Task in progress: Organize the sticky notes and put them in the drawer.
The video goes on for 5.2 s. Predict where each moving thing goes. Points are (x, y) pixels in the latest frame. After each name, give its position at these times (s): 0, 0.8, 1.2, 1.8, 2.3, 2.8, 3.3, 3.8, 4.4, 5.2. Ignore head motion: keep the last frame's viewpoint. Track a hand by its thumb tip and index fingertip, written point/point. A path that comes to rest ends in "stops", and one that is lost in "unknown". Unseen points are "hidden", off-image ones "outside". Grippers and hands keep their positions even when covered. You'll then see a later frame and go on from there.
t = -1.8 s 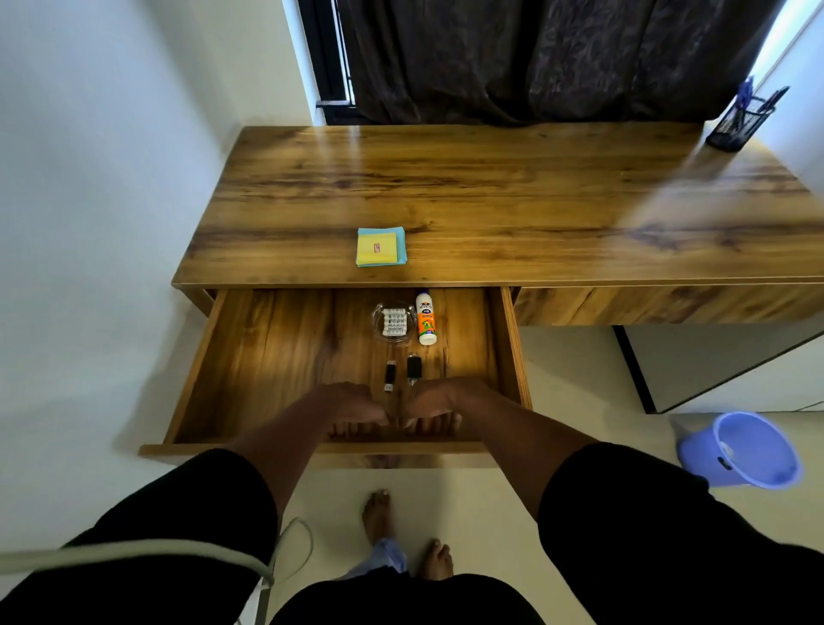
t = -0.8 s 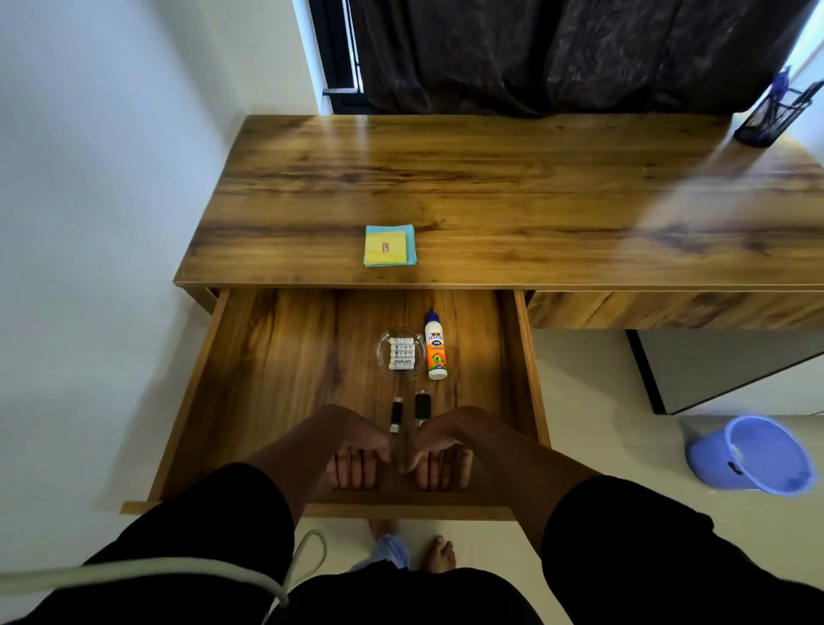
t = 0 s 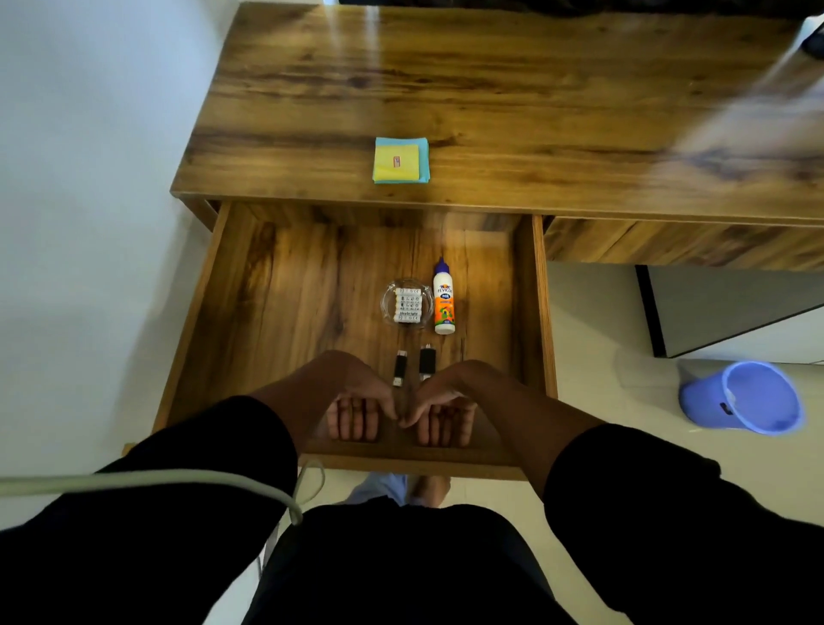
yellow and blue sticky note stack: (400, 161) (400, 161) (400, 155) (398, 172) (358, 195) (331, 325) (335, 346) (337, 345) (346, 361) (343, 360)
wooden desk drawer: (362, 340) (377, 345) stops
left hand: (390, 423)/(365, 442) (386, 261)/(390, 265) (374, 179)/(377, 158) (374, 179)/(376, 170) (333, 191)/(344, 205) (316, 317)/(316, 322) (316, 342)/(309, 336) (335, 353)/(320, 335) (339, 369)/(328, 327) (337, 395)/(332, 331)
right hand: (403, 428)/(428, 446) (420, 281)/(417, 283) (419, 176)/(432, 159) (400, 170)/(428, 165) (363, 195)/(377, 194) (337, 332)/(351, 316) (341, 352)/(363, 323) (357, 343)/(366, 323) (352, 357)/(367, 328) (352, 398)/(357, 338)

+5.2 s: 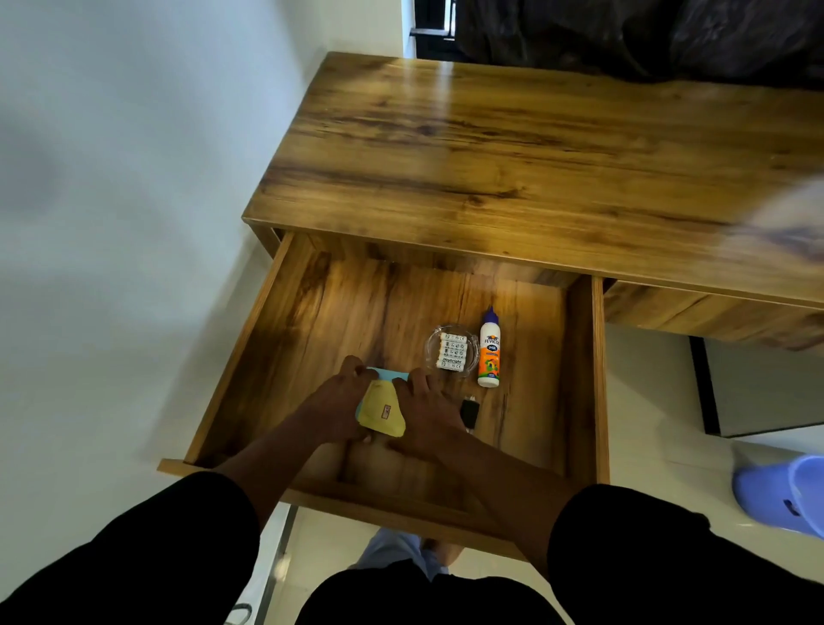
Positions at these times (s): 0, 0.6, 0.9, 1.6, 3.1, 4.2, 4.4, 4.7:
yellow and blue sticky note stack: (382, 403) (382, 400) (382, 399) (438, 258) (438, 258) (438, 258) (438, 258) hidden
wooden desk drawer: (411, 389) (411, 389) (411, 389) (411, 389) (411, 347) (421, 313) (421, 312) (422, 306)
left hand: (371, 439)/(373, 371) (372, 429)/(376, 371) (377, 424)/(376, 369) (397, 466)/(393, 443) (418, 457)/(422, 423) (439, 320)/(451, 227) (439, 312)/(451, 227) (439, 303)/(449, 231)
right hand: (386, 444)/(398, 381) (393, 430)/(394, 380) (394, 428)/(396, 379) (413, 473)/(421, 457) (427, 458)/(428, 429) (454, 330)/(455, 242) (452, 321)/(460, 237) (450, 309)/(460, 236)

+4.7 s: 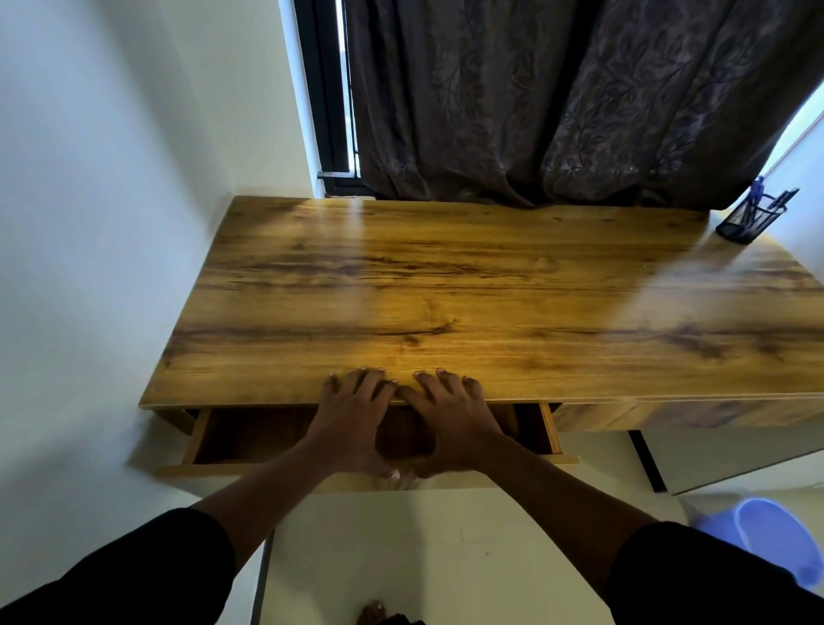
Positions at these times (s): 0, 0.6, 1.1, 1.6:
wooden desk drawer: (369, 445) (369, 434) (367, 426) (362, 425)
left hand: (397, 473)/(392, 383) (396, 439)/(393, 379) (397, 423)/(393, 378) (380, 433)/(375, 401)
right hand: (409, 476)/(404, 387) (407, 448)/(403, 383) (408, 431)/(411, 386) (409, 420)/(410, 386)

